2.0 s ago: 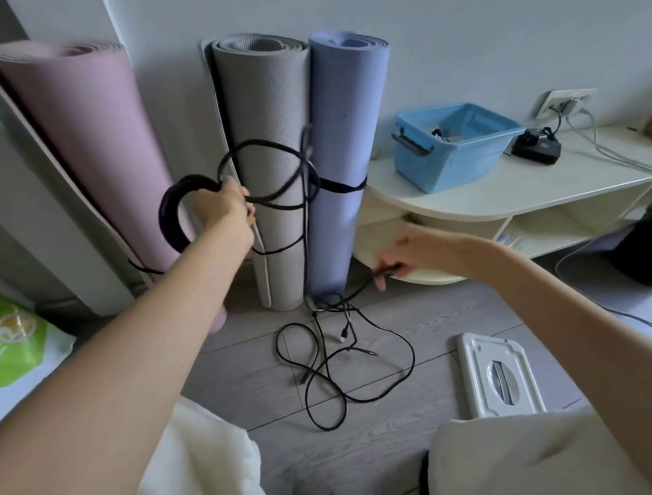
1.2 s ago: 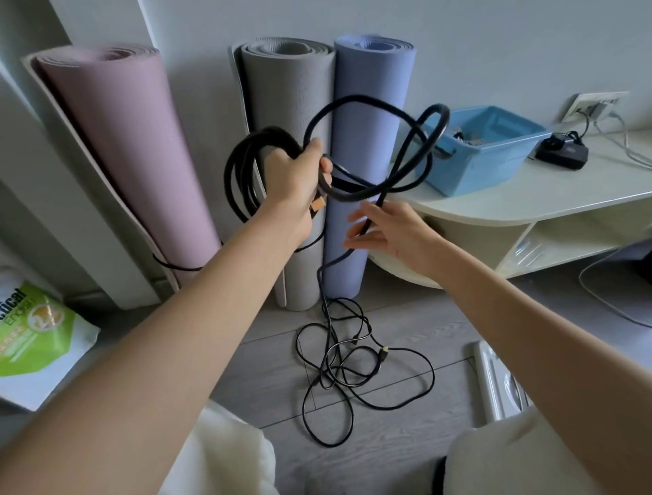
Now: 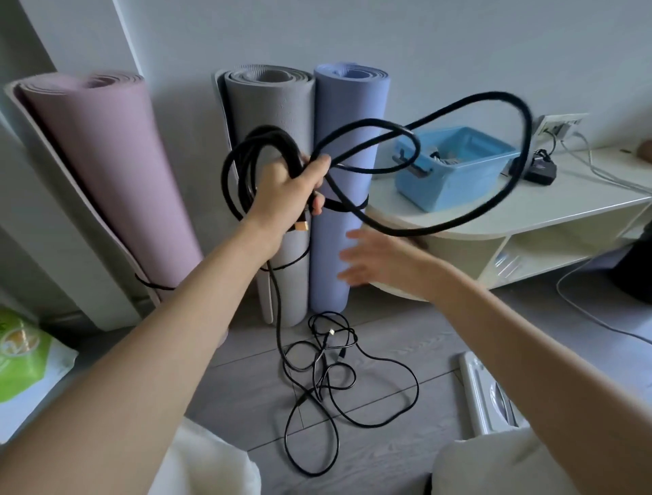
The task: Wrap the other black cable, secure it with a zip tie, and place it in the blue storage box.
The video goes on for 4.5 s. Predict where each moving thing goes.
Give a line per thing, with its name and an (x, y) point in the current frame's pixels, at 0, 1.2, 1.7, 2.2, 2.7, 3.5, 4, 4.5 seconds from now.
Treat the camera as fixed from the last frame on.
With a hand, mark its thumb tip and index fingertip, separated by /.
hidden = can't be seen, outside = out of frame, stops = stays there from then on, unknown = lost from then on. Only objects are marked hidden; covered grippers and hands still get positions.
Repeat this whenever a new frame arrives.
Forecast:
thick black HDMI cable: (290, 168) (302, 179) (297, 188) (292, 196) (298, 214) (309, 232) (322, 255) (362, 219)
left hand: (325, 157)/(314, 177) (348, 167)/(335, 195) (339, 177)/(330, 200) (330, 177)/(326, 202) (337, 204)/(331, 225) (349, 202)/(330, 211) (368, 217)/(359, 229) (411, 170)/(447, 138)
right hand: (345, 255)/(341, 236) (336, 221)/(332, 213) (340, 276)/(334, 289) (367, 267)/(370, 276) (386, 286)/(392, 285) (407, 240)/(391, 224) (352, 238)/(348, 201) (349, 262)/(358, 269)

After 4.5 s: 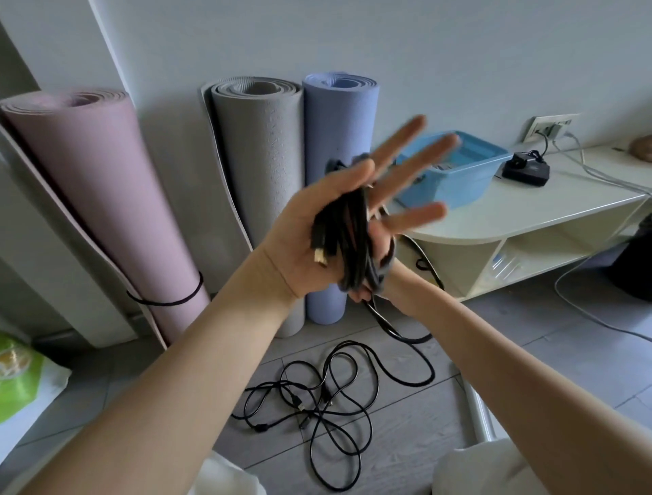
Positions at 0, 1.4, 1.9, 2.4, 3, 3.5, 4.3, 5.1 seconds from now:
thick black HDMI cable: (354, 233) (298, 233) (336, 249) (235, 228) (272, 233) (322, 267) (257, 269) (274, 268)
left hand: (399, 187)/(436, 151) (355, 235)/(358, 206) (382, 280)/(375, 286) (277, 245)/(279, 253) (323, 228)/(330, 238) (363, 296)/(373, 298) (274, 294)/(276, 303) (285, 299)/(285, 303)
right hand: (344, 274)/(352, 282) (339, 278)/(352, 284) (369, 276)/(392, 246) (467, 238)/(460, 240) (432, 232)/(420, 239) (399, 244)/(391, 257) (430, 227)/(428, 227) (377, 203)/(374, 216)

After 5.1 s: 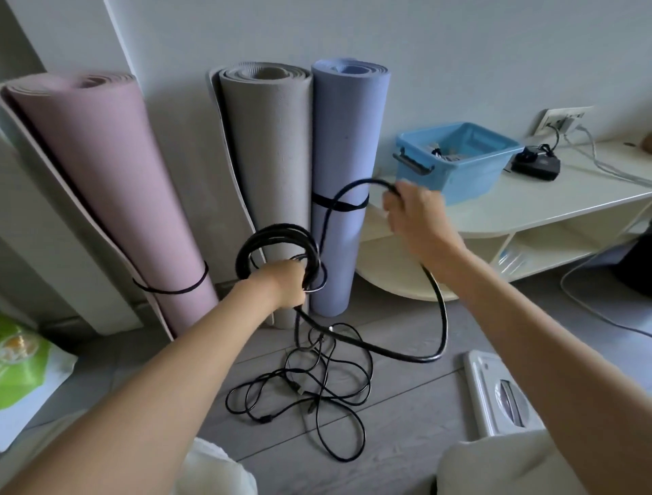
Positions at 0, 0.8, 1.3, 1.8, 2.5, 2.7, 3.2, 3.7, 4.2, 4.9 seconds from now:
thick black HDMI cable: (281, 257) (315, 229) (255, 235) (306, 234) (262, 216) (329, 270) (387, 254) (269, 202) (336, 292) (271, 217)
left hand: (292, 289)/(292, 293) (322, 256)/(330, 247) (283, 261)/(276, 262) (345, 200)/(354, 208) (314, 192)/(316, 183) (375, 256)/(395, 276) (431, 207)/(487, 221) (313, 173)/(317, 173) (388, 322)/(390, 335) (307, 172)/(305, 185)
right hand: (387, 191)/(384, 205) (366, 278)/(368, 228) (414, 270)/(422, 277) (362, 243)/(359, 258) (361, 272)/(388, 276) (380, 244)/(419, 246) (385, 257)/(392, 258) (364, 275)/(370, 280) (389, 245)/(420, 247) (360, 294)/(360, 298)

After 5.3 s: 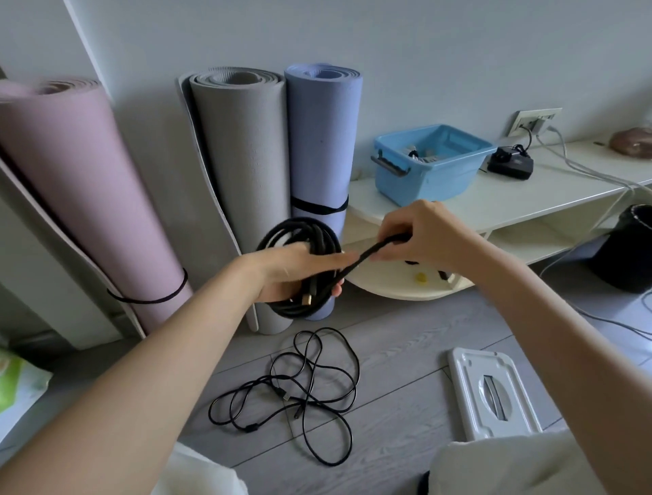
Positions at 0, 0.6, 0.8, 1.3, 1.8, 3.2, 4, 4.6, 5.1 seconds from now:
thick black HDMI cable: (301, 265) (366, 224) (346, 262) (365, 281) (374, 304) (341, 281) (329, 312) (338, 305) (340, 318)
yellow cable tie: (421, 277) (421, 277) (421, 277) (421, 277) (421, 277) (365, 258) (356, 275) stops
left hand: (360, 263)/(354, 278) (404, 214)/(414, 214) (384, 270)/(380, 269) (371, 291)/(389, 287) (371, 278)/(375, 259) (351, 254)/(338, 269) (349, 295)/(336, 295) (348, 277)/(340, 289) (343, 271)/(353, 292)
right hand: (367, 255)/(378, 250) (368, 253)/(364, 269) (400, 237)/(387, 198) (364, 259)/(356, 243) (379, 284)/(382, 281) (372, 256)/(371, 253) (364, 275)/(375, 269) (358, 272)/(351, 269) (343, 276)/(345, 262)

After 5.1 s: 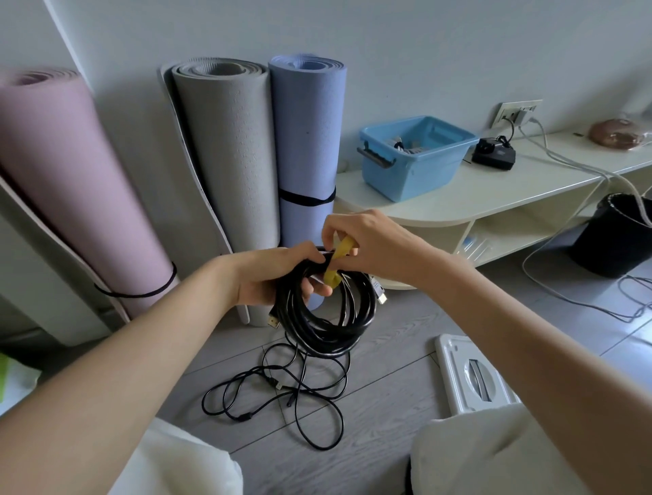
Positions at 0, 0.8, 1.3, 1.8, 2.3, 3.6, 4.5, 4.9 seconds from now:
thick black HDMI cable: (326, 304) (321, 310) (329, 296) (333, 283) (333, 280) (340, 281) (348, 282) (335, 302)
yellow cable tie: (337, 261) (338, 270) (339, 245) (340, 230) (338, 229) (345, 222) (361, 221) (358, 239)
left hand: (329, 259)/(338, 279) (333, 274)/(334, 285) (337, 258)/(344, 268) (339, 246)/(345, 259) (337, 247)/(344, 259) (346, 249)/(354, 250) (354, 241)/(359, 241) (356, 268)/(351, 275)
right hand: (328, 264)/(329, 250) (335, 279)/(343, 268) (336, 249)/(338, 226) (335, 225)/(341, 217) (332, 217)/(327, 213) (345, 197)/(351, 209) (357, 199)/(354, 207) (354, 225)/(353, 224)

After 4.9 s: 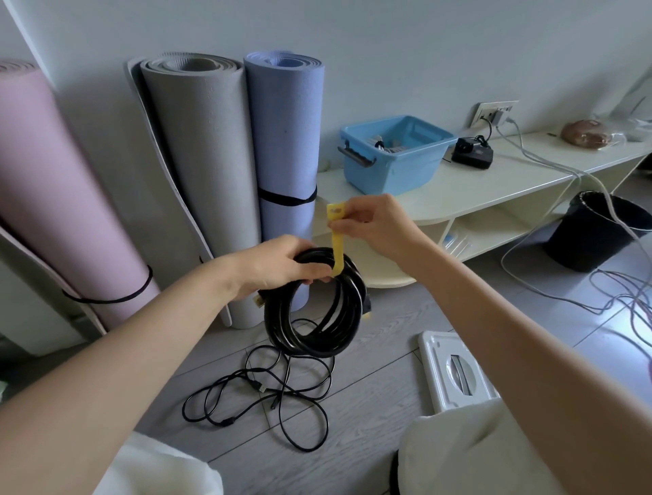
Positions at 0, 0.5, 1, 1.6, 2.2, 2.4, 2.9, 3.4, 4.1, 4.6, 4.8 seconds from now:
thick black HDMI cable: (315, 303) (327, 297) (340, 290) (330, 287) (319, 278) (324, 284) (317, 293) (327, 274) (379, 133) (397, 131) (402, 129)
yellow cable tie: (337, 239) (347, 253) (357, 247) (342, 245) (323, 233) (329, 240) (322, 246) (332, 234) (392, 113) hidden hidden
left hand: (335, 268)/(331, 276) (343, 274)/(345, 256) (353, 260)/(356, 241) (342, 256)/(343, 249) (320, 240)/(323, 242) (326, 246)/(329, 251) (323, 252)/(326, 260) (332, 242)/(338, 240) (329, 141)/(333, 137) (354, 166)/(363, 163) (336, 195)/(349, 194)
right hand: (333, 225)/(332, 224) (333, 241)/(336, 246) (345, 241)/(342, 246) (342, 228)/(341, 235) (331, 264)/(319, 212) (330, 262)/(314, 217) (308, 261)/(319, 254) (333, 266)/(335, 216) (399, 129)/(409, 127) (420, 137)/(416, 133) (418, 162)/(409, 149)

